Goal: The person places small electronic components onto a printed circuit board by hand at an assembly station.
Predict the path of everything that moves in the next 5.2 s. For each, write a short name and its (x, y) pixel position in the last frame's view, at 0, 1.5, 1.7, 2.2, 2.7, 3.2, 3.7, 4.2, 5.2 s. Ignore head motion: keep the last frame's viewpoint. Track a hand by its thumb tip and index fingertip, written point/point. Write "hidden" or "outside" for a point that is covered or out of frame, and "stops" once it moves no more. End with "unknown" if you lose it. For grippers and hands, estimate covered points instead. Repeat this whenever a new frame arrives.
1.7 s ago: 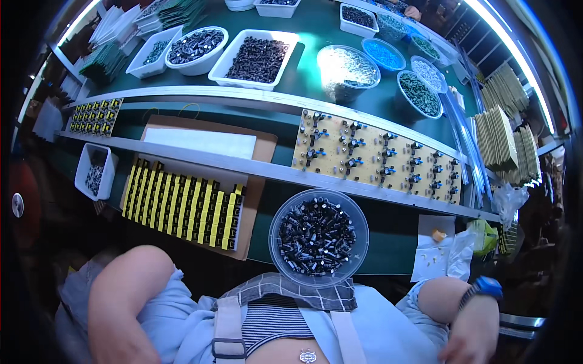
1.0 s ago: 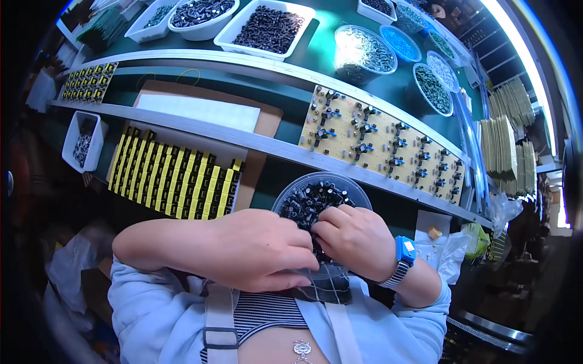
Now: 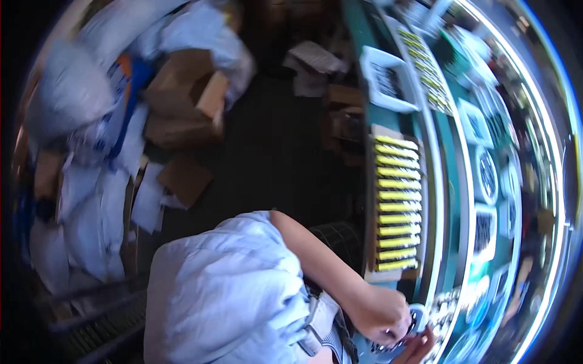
small black capacitor: hidden hidden hidden hidden (431, 316) (446, 293) stops
left hand: (392, 344)/(387, 338) (388, 325)/(394, 327) (383, 324)/(385, 324) (388, 325)/(391, 327) (423, 307)/(428, 314) (441, 288)/(441, 289) (441, 283)/(440, 278) (441, 285)/(440, 281) (433, 327)/(441, 325)
right hand: (417, 336)/(431, 329) (435, 323)/(434, 321) (434, 321)/(434, 320) (436, 317)/(437, 318) (436, 316)/(438, 318) (431, 323)/(434, 325) (375, 329)/(383, 326) (384, 336)/(389, 329) (446, 346)/(449, 343)

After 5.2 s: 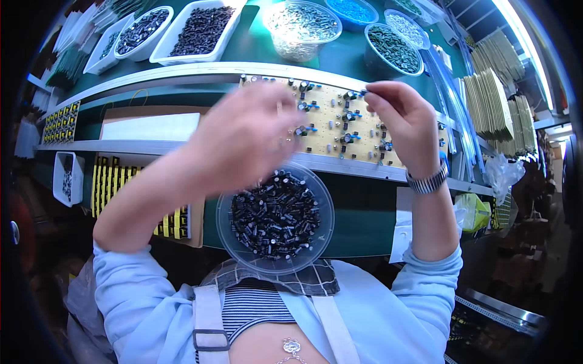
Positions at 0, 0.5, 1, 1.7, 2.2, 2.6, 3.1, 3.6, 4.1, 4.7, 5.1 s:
small black capacitor: (363, 92) (340, 88) (333, 89) hidden hidden hidden (337, 89) stops
small black capacitor: hidden hidden hidden hidden hidden hidden hidden (377, 120) (379, 93) (376, 100) (375, 99)
left hand: (300, 143)/(304, 123) (281, 236)/(280, 233) (279, 228)/(277, 225) (324, 110)/(328, 108) (330, 102)/(323, 99) (336, 101)/(322, 98) (331, 102)/(319, 101) (313, 225)/(313, 216) (296, 233)/(297, 230) (300, 235)/(300, 233) (311, 193)/(324, 190)
right hand: (371, 99)/(369, 91) (345, 84)/(351, 86) (340, 85)/(350, 86) (311, 230)/(310, 223) (305, 230)/(305, 225) (302, 231)/(304, 228) (307, 231)/(308, 227) (367, 139)/(368, 128) (386, 93)/(382, 91) (386, 97)/(381, 95) (384, 101)/(382, 94)

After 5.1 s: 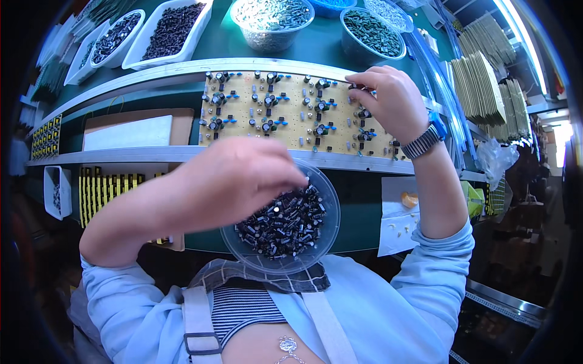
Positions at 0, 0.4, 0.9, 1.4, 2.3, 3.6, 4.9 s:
small black capacitor: (306, 182) (300, 124) (301, 123) (304, 123) (304, 127) hidden hidden
small black capacitor: hidden hidden hidden (267, 197) (350, 126) (347, 122) hidden
small black capacitor: hidden hidden hidden hidden hidden (322, 162) (351, 102)
left hand: (282, 190)/(295, 187) (294, 123)/(294, 119) (297, 118)/(292, 117) (298, 122)/(301, 119) (280, 226)/(282, 221) (304, 164)/(321, 155) (347, 96)/(341, 93)
right hand: (360, 88)/(358, 81) (287, 230)/(280, 215) (275, 227)/(277, 223) (293, 212)/(274, 198) (358, 124)/(367, 127) (353, 123)/(366, 127) (264, 222)/(262, 212)

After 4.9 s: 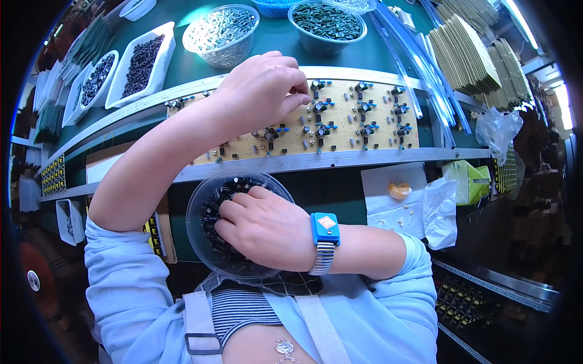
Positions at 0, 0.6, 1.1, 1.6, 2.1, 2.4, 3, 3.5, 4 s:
tan printed circuit board: (271, 116) (271, 116) (271, 116) (271, 116) (271, 116) (271, 116) (271, 116) (290, 110) (282, 113)
small black capacitor: hidden hidden (359, 135) (358, 126) (355, 126) (355, 124) hidden hidden hidden
left hand: (302, 93)/(297, 91) (300, 97)/(300, 94) (252, 233)/(263, 213) (242, 233)/(245, 228) (246, 230)/(247, 225) (248, 229)/(250, 225) (240, 233)/(242, 228) (250, 237)/(260, 229) (343, 123)/(345, 115)
right hand: (234, 231)/(231, 223) (233, 234)/(216, 219) (364, 143)/(362, 130) (366, 123)/(367, 119) (364, 130)/(359, 123) (364, 130)/(358, 120) (390, 134)/(394, 127) (426, 147)/(431, 134) (414, 151)/(415, 133)

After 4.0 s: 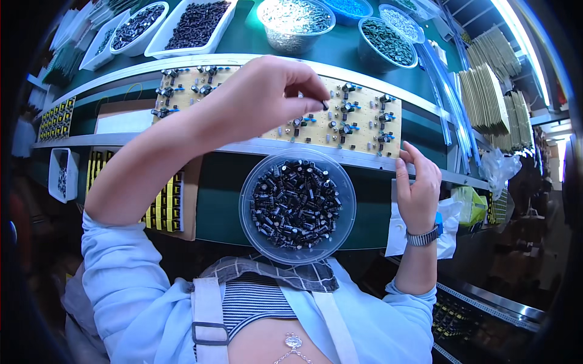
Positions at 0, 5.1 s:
left hand: (319, 115)/(323, 108) (325, 83)/(326, 78)
right hand: (398, 163)/(403, 145) (499, 349)/(509, 344)

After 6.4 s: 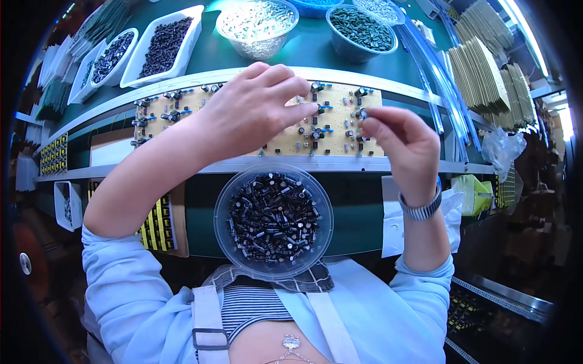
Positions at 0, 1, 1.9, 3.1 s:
small black capacitor: (363, 114) (347, 102) hidden hidden
left hand: (297, 117)/(308, 111) (275, 232)/(270, 231) (339, 76)/(333, 74) (193, 156)/(197, 142)
right hand: (369, 128)/(365, 114) (350, 103)/(361, 103) (265, 230)/(270, 221) (318, 259)/(306, 263)

